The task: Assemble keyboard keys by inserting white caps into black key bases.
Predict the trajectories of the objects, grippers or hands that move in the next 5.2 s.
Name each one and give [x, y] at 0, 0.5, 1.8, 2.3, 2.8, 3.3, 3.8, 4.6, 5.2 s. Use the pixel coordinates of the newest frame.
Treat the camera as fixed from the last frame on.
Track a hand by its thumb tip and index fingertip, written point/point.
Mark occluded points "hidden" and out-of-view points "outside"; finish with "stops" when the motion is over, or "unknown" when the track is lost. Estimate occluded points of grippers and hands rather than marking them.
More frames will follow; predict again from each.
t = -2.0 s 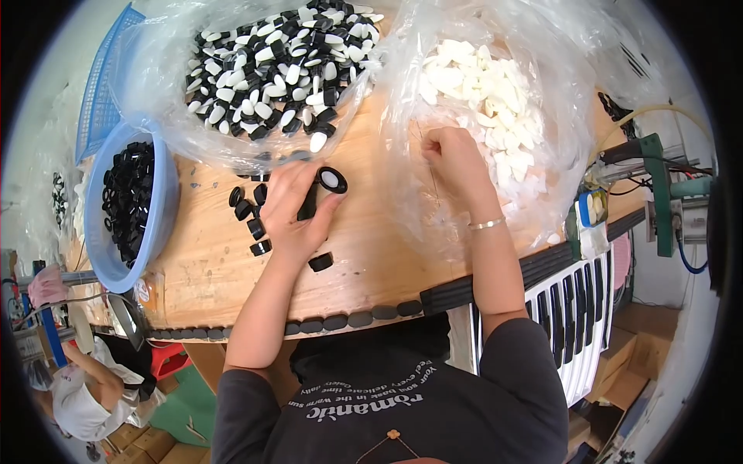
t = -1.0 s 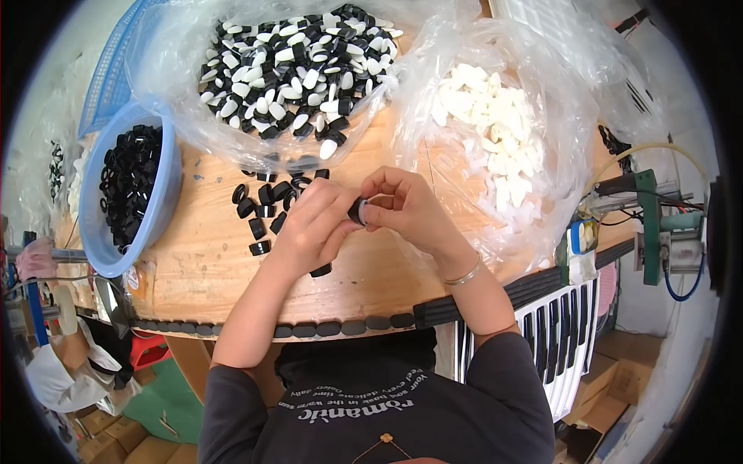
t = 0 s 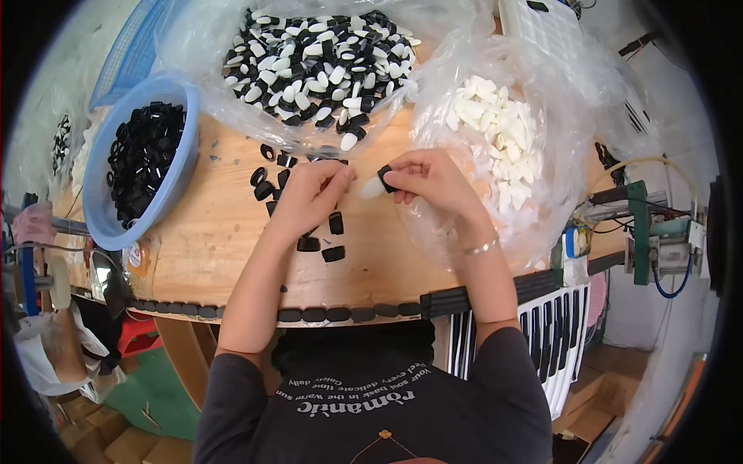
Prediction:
black oval key base: [336, 223] hidden [373, 193] [358, 186] [366, 191] [365, 190] [378, 180] [374, 184] [381, 184]
left hand: [346, 172]/[343, 180] [346, 226]/[346, 213] [369, 207]/[367, 187] [352, 199]/[352, 182] [361, 204]/[361, 185] [365, 205]/[366, 185] [363, 192]/[361, 180] [369, 198]/[361, 188] [369, 199]/[366, 185]
right hand: [384, 173]/[380, 167] [476, 152]/[478, 149] [398, 181]/[403, 173] [467, 142]/[471, 136] [461, 131]/[463, 126] [379, 196]/[380, 186] [381, 194]/[376, 178] [382, 200]/[378, 189] [382, 203]/[376, 186]

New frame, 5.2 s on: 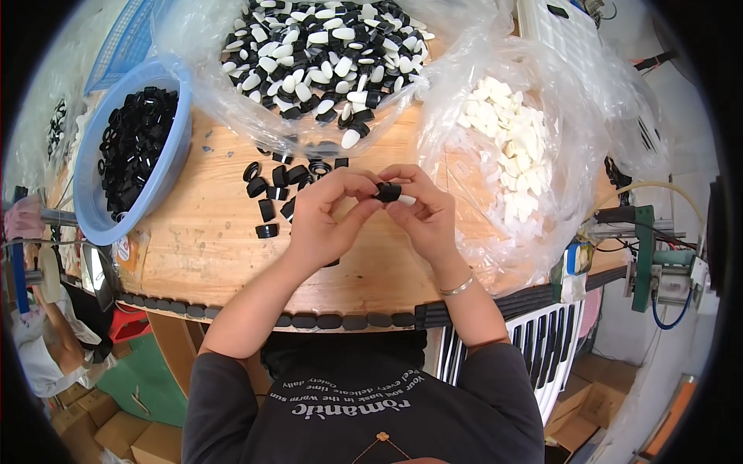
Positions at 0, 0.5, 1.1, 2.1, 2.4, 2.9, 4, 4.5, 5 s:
white key cap: [404, 198] [383, 188] [375, 191] [369, 192] [380, 194] [385, 195] [382, 201] [380, 201] [373, 201]
left hand: [372, 204]/[370, 190] [358, 187]/[360, 181] [369, 203]/[371, 184] [370, 203]/[370, 177] [363, 199]/[366, 191] [368, 202]/[375, 194] [372, 212]/[375, 203] [366, 204]/[369, 193] [364, 205]/[366, 190]
right hand: [386, 209]/[381, 192] [383, 205]/[410, 183] [394, 197]/[399, 193] [377, 209]/[390, 195] [383, 207]/[395, 195] [381, 210]/[391, 199] [385, 213]/[397, 206] stops

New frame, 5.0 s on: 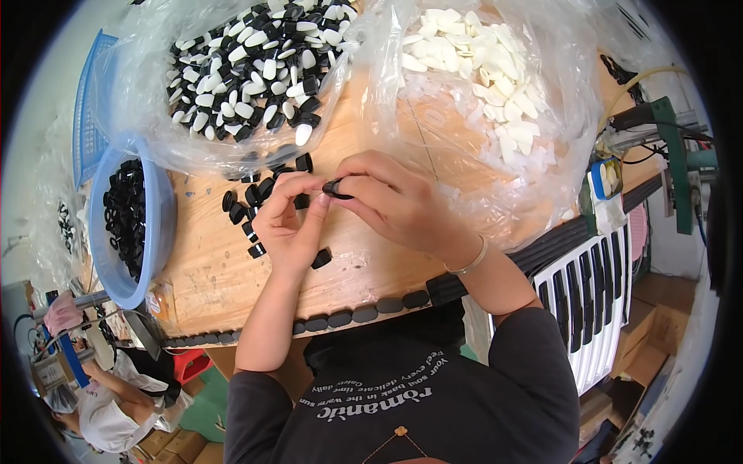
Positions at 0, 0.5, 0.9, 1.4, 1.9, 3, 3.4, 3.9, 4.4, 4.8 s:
black oval key base: [337, 188] [333, 187] [327, 186] [335, 190] [329, 188] [342, 228] [353, 224] [338, 181] [325, 181] [330, 172]
white key cap: [330, 193] [326, 193] [320, 189] [321, 195] [316, 195] [330, 183] [363, 148] [346, 175] [337, 183] [355, 172]
left hand: [327, 198]/[322, 183] [335, 203]/[323, 186] [323, 197]/[305, 181] [330, 204]/[316, 169] [328, 202]/[303, 181] [337, 192]/[319, 161] [348, 232]/[345, 215] [337, 190]/[339, 177] [329, 189]/[322, 170] [324, 188]/[315, 173]
right hand: [341, 201]/[346, 189] [343, 199]/[339, 190] [350, 190]/[338, 186] [346, 197]/[349, 191] [348, 195]/[348, 192] [341, 183]/[340, 178] [362, 157]/[361, 148] [345, 183]/[341, 179] [346, 188]/[338, 182] [343, 192]/[331, 174]

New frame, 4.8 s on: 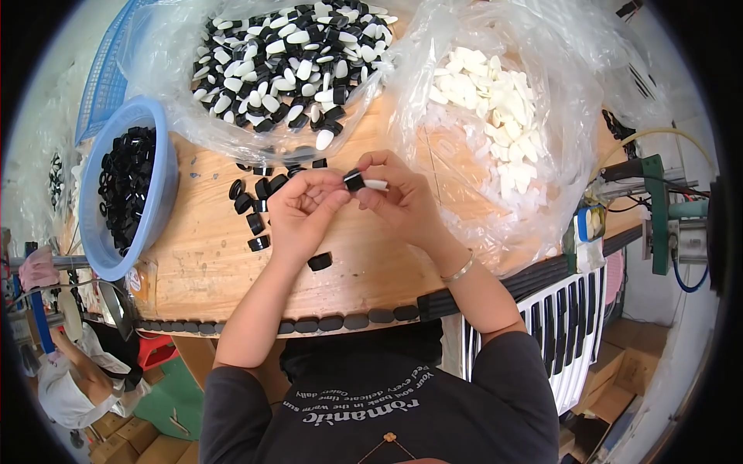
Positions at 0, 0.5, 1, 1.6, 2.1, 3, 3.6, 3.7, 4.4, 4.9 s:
black oval key base: [353, 180] [348, 184] [352, 182] [358, 184] [343, 190] [347, 194] [351, 195] [350, 198] [350, 201] [358, 185]
white key cap: [374, 184] [368, 192] [371, 190] [344, 186] [343, 191] [350, 196] [351, 195] [349, 198] [346, 200] [353, 185]
left hand: [341, 194]/[336, 178] [340, 192]/[338, 187] [342, 192]/[339, 185] [330, 190]/[329, 176] [332, 192]/[338, 181] [331, 195]/[332, 186] [342, 200]/[344, 191] [341, 202]/[343, 193] [343, 206]/[343, 196] [347, 202]/[342, 174]
right hand: [358, 201]/[352, 181] [359, 199]/[353, 186] [360, 199]/[353, 185] [363, 200]/[384, 171] [359, 200]/[367, 193] [357, 205]/[360, 195] [353, 211]/[361, 198] [352, 214]/[359, 202] [354, 219]/[359, 201] [356, 209]/[361, 195]

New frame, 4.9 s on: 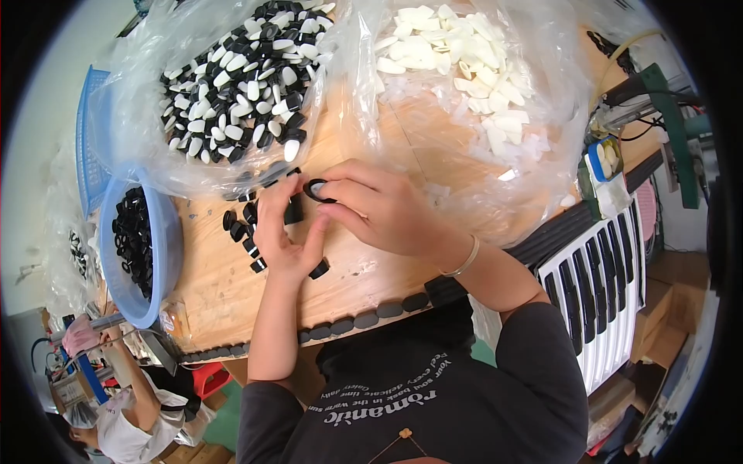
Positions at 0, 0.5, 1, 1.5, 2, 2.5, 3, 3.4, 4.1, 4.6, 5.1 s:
black oval key base: [319, 190] [295, 202] [311, 202] [320, 197] [342, 208] [326, 211] [332, 209] [314, 193] [319, 193] [331, 204] [324, 193]
white key cap: [318, 190] [295, 202] [311, 202] [321, 197] [323, 203] [325, 210] [317, 200] [312, 193] [318, 192] [320, 189] [321, 186]
left hand: [322, 207]/[305, 183] [314, 213]/[282, 193] [327, 218]/[297, 184] [326, 206]/[306, 186] [345, 217]/[335, 195] [341, 218]/[316, 199] [337, 211]/[319, 198] [329, 204]/[300, 184] [329, 202]/[304, 184] [336, 213]/[315, 191] [332, 205]/[310, 184]
right hand: [327, 214]/[326, 199] [381, 139]/[379, 125] [462, 122]/[462, 120] [350, 194]/[349, 188] [355, 206]/[350, 200] [331, 208]/[332, 194] [332, 213]/[323, 204] [407, 117]/[406, 106] [370, 137]/[366, 129] [334, 198]/[336, 194] [328, 200]/[319, 183]

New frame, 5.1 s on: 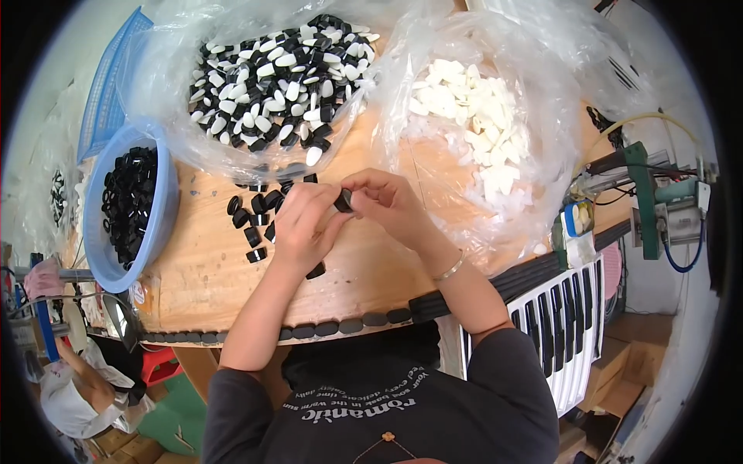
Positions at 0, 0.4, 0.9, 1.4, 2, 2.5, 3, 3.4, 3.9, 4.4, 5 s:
black oval key base: [345, 201] [356, 177] hidden hidden hidden hidden hidden hidden hidden hidden hidden
white key cap: hidden hidden hidden hidden [355, 180] [340, 198] [352, 191] [345, 188] [341, 189] [337, 193] [333, 200]
left hand: [348, 213]/[339, 189] [319, 202]/[318, 213] [289, 187]/[283, 182] [319, 216]/[305, 202] [334, 203]/[326, 197] [329, 203]/[324, 183] [321, 196]/[323, 188] [314, 194]/[314, 193] [314, 193]/[314, 192] [326, 201]/[329, 194] [321, 201]/[324, 195]
right hand: [346, 208]/[341, 190] [351, 184]/[350, 170] [479, 143]/[487, 141] [455, 124]/[460, 112] [361, 183]/[359, 174] [343, 206]/[336, 197] [337, 199]/[329, 187] [336, 202]/[339, 179] [338, 202]/[349, 175] [339, 205]/[347, 191] [339, 211]/[346, 203]

